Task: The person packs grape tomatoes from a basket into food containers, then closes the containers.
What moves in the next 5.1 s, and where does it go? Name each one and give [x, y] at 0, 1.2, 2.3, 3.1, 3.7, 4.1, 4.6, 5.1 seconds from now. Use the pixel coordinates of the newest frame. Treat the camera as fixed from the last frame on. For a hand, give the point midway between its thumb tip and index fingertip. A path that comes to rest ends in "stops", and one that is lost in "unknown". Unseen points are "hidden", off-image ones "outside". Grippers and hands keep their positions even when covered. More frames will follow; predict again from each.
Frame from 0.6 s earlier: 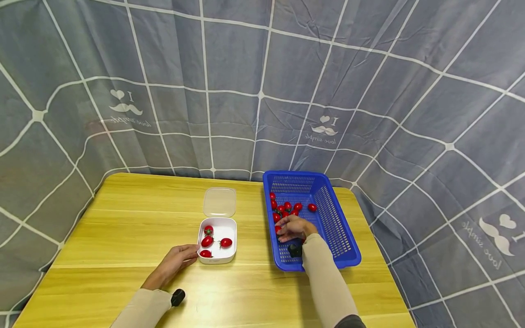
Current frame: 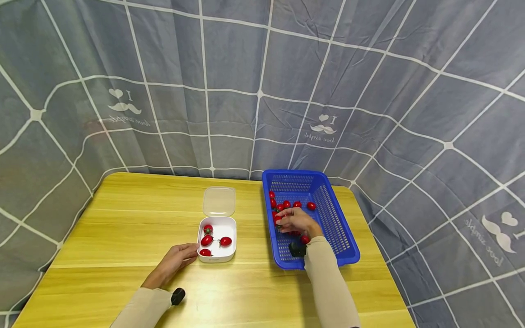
red grape tomato: [278, 219] [243, 227] [220, 244] [216, 251] stops
right hand: [274, 221] [238, 228] [217, 245] [237, 221] [266, 204] [274, 205] [276, 215] [274, 218]

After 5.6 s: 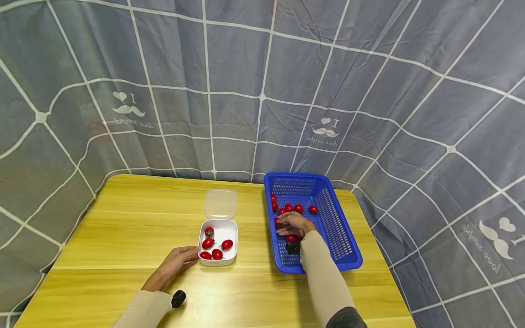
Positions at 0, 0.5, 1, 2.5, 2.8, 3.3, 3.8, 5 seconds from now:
red grape tomato: [278, 221] [280, 218] [278, 211] [233, 234] [229, 240] [229, 246] [228, 253] [228, 253]
right hand: [275, 221] [275, 215] [277, 211] [229, 235] [225, 242] [226, 247] [232, 233] [283, 214]

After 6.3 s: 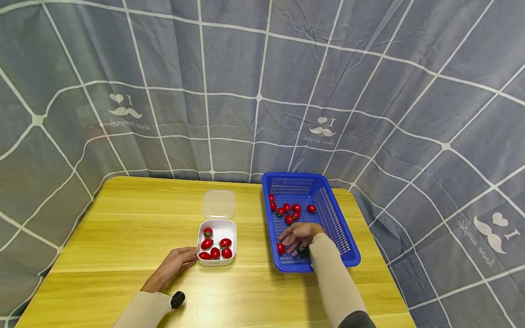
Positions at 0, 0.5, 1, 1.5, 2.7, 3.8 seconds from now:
red grape tomato: [281, 249] [282, 255] [283, 257] [282, 253] [277, 227] [238, 233]
right hand: [280, 244] [278, 251] [279, 254] [278, 252] [272, 225] [233, 232]

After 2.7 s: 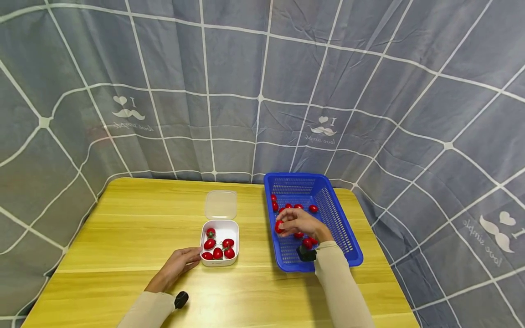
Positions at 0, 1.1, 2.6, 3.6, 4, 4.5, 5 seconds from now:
red grape tomato: [280, 227] [241, 233] [219, 244] stops
right hand: [275, 225] [236, 232] [226, 229] [268, 210] [284, 211] [293, 221] [295, 230]

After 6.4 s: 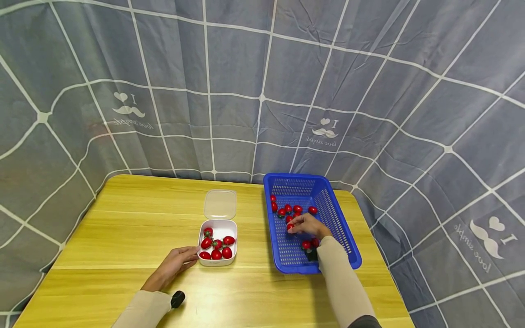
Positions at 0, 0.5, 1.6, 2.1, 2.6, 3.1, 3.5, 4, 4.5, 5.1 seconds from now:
red grape tomato: [290, 226] [287, 222] [254, 223] [232, 231] [217, 242] [211, 248] stops
right hand: [286, 230] [282, 223] [249, 221] [226, 231] [210, 242] [211, 244] [229, 228] [260, 215] [287, 218] [304, 229]

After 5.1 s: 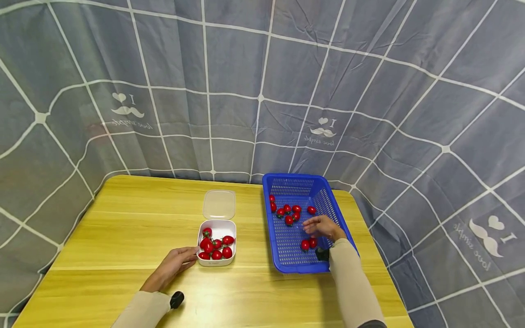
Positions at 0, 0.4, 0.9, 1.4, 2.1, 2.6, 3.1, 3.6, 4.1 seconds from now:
red grape tomato: [313, 242] [313, 242] [312, 245] [309, 245] [297, 230] [284, 224] [266, 220] [246, 220] [228, 225]
right hand: [303, 229] [309, 235] [310, 247] [306, 247] [293, 232] [280, 224] [263, 220] [243, 219] [224, 226]

